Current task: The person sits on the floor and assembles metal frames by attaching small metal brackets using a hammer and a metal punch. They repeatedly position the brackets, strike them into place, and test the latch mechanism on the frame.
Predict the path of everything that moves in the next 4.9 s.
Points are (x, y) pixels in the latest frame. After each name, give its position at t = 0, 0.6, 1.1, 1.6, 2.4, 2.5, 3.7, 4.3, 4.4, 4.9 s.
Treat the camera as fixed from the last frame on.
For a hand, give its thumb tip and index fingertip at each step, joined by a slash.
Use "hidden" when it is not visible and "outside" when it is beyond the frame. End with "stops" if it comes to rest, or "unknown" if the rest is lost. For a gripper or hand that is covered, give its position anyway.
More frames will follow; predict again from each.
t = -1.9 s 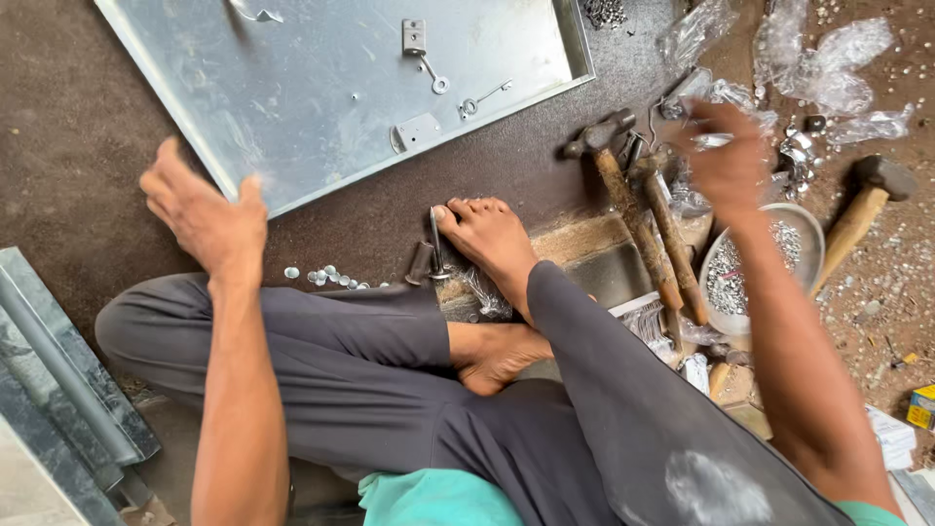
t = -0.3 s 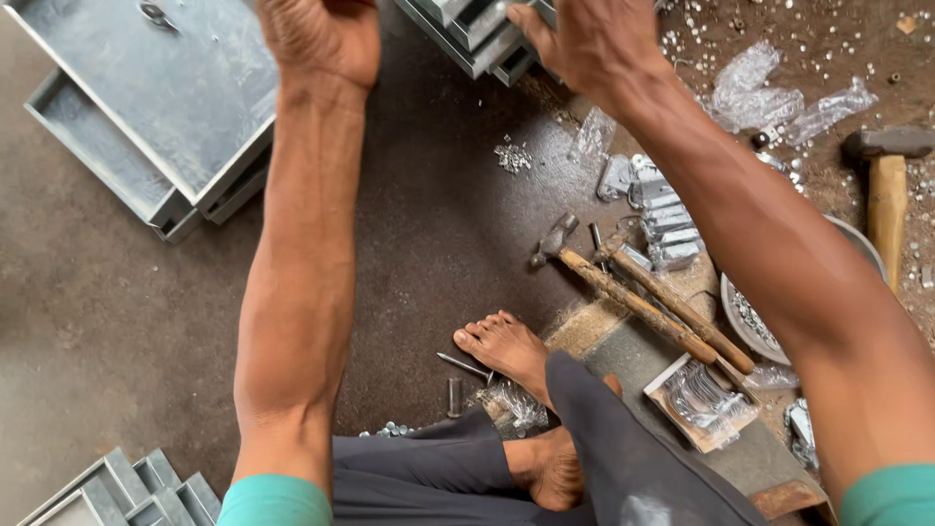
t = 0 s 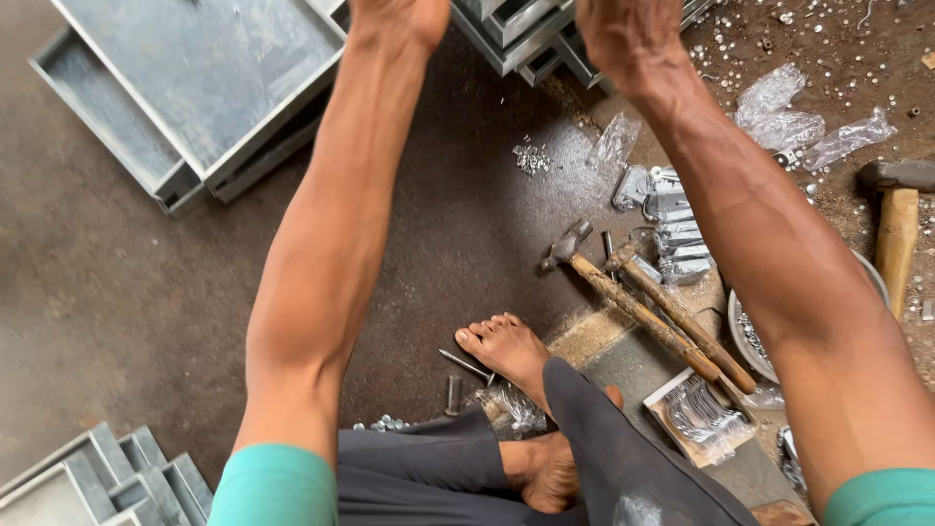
galvanized metal tray: (205, 61) (268, 211) (308, 306) (303, 273) (303, 273) (303, 273) (303, 273) (310, 241) (318, 277) (318, 277)
small silver lock body: hidden hidden hidden hidden hidden hidden hidden hidden (636, 209) (567, 225)
curved metal handle: outside outside outside (307, 307) hidden hidden hidden (323, 232) stops
small square metal bracket: hidden hidden hidden hidden hidden hidden (468, 235) (339, 217) stops

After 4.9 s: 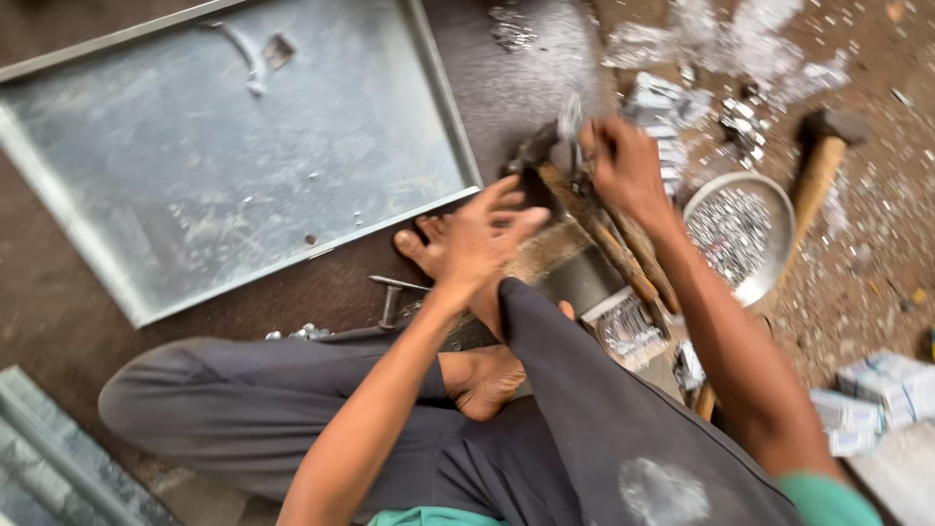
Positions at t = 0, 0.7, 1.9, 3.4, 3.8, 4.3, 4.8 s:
small silver lock body: (576, 129) (520, 220) (434, 283) (483, 393) (429, 406) outside (381, 289)
key with white string: hidden hidden (384, 271) (526, 320) (458, 395) outside (518, 363)
left hand: (541, 215)/(515, 181) (516, 232)/(514, 219) (349, 243)/(370, 243) (480, 403)/(494, 367) (465, 430)/(449, 417) outside (399, 284)/(401, 266)
right hand: (593, 136)/(588, 137) (532, 231)/(535, 207) (614, 235)/(638, 215) (484, 349)/(506, 325) (464, 411)/(430, 366) (458, 419)/(476, 388) (577, 207)/(557, 178)

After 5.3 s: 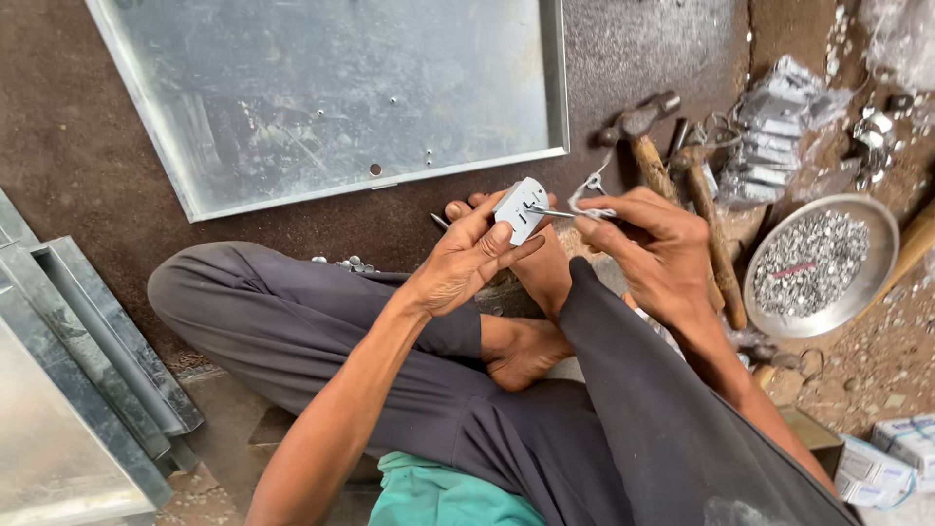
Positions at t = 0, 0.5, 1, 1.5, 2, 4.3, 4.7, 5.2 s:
galvanized metal tray: (343, 73) (343, 73) (343, 73) (343, 73) (343, 73) hidden outside (341, 63)
small silver lock body: (522, 210) (504, 232) (499, 236) (385, 143) (395, 161) hidden hidden (406, 109)
key with white string: (580, 209) (548, 228) (524, 229) (604, 182) hidden (652, 177) stops
left hand: (502, 223)/(527, 185) (501, 261)/(504, 208) (493, 216)/(508, 215) (407, 155)/(380, 109) (397, 199)/(392, 143) (285, 138)/(267, 30) (346, 149)/(322, 39) (414, 146)/(395, 89)
right hand: (587, 225)/(584, 200) (558, 239)/(551, 220) (561, 257)/(530, 248) (607, 212)/(607, 199) (528, 194)/(522, 169) (508, 228)/(485, 214) (524, 127)/(509, 102) (661, 4)/outside

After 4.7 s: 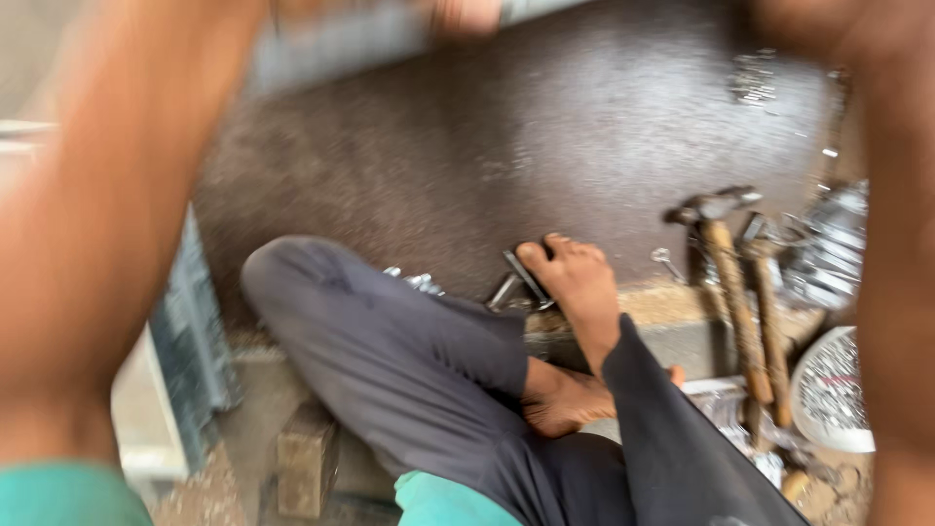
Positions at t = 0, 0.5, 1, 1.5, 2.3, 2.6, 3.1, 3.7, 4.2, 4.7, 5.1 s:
galvanized metal tray: (387, 29) (438, 101) (471, 121) (471, 121) (467, 120) (470, 117) (472, 119) (441, 130) stops
small silver lock body: hidden (484, 146) (492, 145) (495, 149) (492, 136) (502, 119) (499, 138) (493, 146) (492, 140) (500, 148) (492, 148)
ball-peen hammer with wooden handle: (730, 285) (730, 285) (730, 285) (730, 285) (730, 285) (730, 285) (730, 285) (707, 264) (582, 197) (574, 182) (558, 175)
left hand: (453, 157)/(457, 71) (483, 179)/(479, 128) (496, 180)/(492, 128) (505, 189)/(500, 133) (486, 163)/(490, 111) (493, 164)/(496, 113) (494, 169)/(501, 119) (504, 168)/(490, 139) (492, 137)/(487, 131) (493, 136)/(487, 131) (491, 144)/(487, 146)
right hand: (593, 172)/(586, 149) (719, 100)/(736, 86) (737, 106)/(731, 103) (572, 213)/(575, 205) (622, 100)/(627, 119) (632, 104)/(635, 117) (618, 115)/(629, 120) (713, 321)/(735, 315) (595, 243)/(606, 257) (592, 228)/(606, 248) (585, 232)/(602, 247)

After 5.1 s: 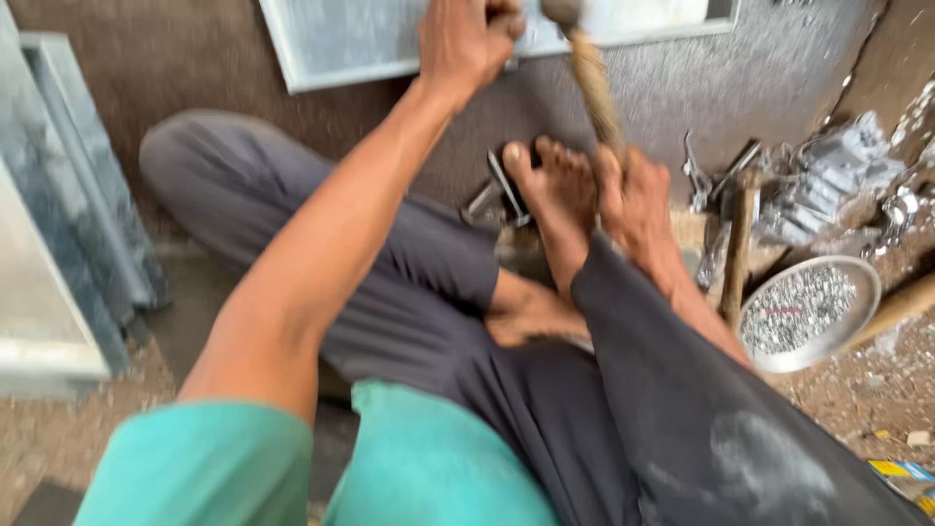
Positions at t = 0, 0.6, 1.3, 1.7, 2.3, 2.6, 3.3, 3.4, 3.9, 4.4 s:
ball-peen hammer with wooden handle: (595, 91) (693, 186) (662, 168) (662, 168) (662, 168) (662, 168) (675, 175) (691, 167) (625, 113) (616, 115)
small hammer with dark wooden handle: (738, 251) (738, 251) (738, 251) (738, 251) (771, 232) (823, 165) (829, 182) stops
cylindrical steel punch: (481, 203) (478, 204) (433, 114) (471, 25) (565, 15) (556, 18) (565, 32) (582, 6) (559, 27) (550, 24)
long steel nail: (505, 186) (505, 186) (468, 162) (817, 263) hidden hidden hidden hidden hidden hidden
left hand: (514, 36)/(508, 36) (486, 225)/(474, 192) (447, 116)/(461, 103) (523, 33)/outside (549, 20)/outside (558, 22)/(564, 0) (543, 25)/outside (539, 26)/(573, 3) (537, 29)/(561, 5) (535, 27)/(551, 8)
right hand: (603, 164)/(614, 183) (527, 159)/(543, 148) (500, 192)/(518, 191) (512, 174)/(522, 156) (604, 181)/(605, 161) (793, 233)/(790, 226) (677, 249)/(679, 244) (666, 239)/(664, 232) (544, 171)/(538, 154) (597, 210)/(596, 183)

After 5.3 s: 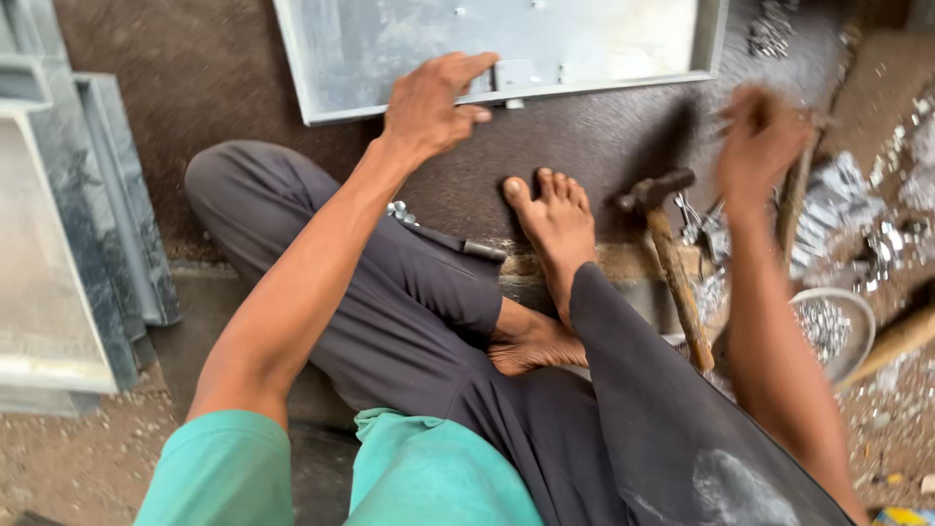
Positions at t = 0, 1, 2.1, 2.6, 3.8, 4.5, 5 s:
galvanized metal tray: (497, 37) (495, 79) (523, 53) stops
small silver lock body: (513, 75) (535, 84) (552, 87) stops
ball-peen hammer with wooden handle: (671, 263) hidden (690, 243) (685, 212) (643, 191) (643, 191) (634, 190)
cylindrical steel punch: (484, 251) (484, 251) (517, 246) (522, 83) (504, 80) (504, 83) (513, 55)
left hand: (492, 121)/(496, 62) (493, 135)/(497, 93) (505, 251)/(512, 231) (509, 87)/(532, 68) (505, 120)/(499, 84) (500, 118)/(495, 85) (520, 69)/(533, 50)
right hand: (726, 100)/(722, 94) (676, 92)/(672, 111) (551, 183)/(558, 160) (615, 197)/(612, 189) (655, 246)/(651, 263) (654, 245)/(651, 272) (649, 244)/(649, 275)

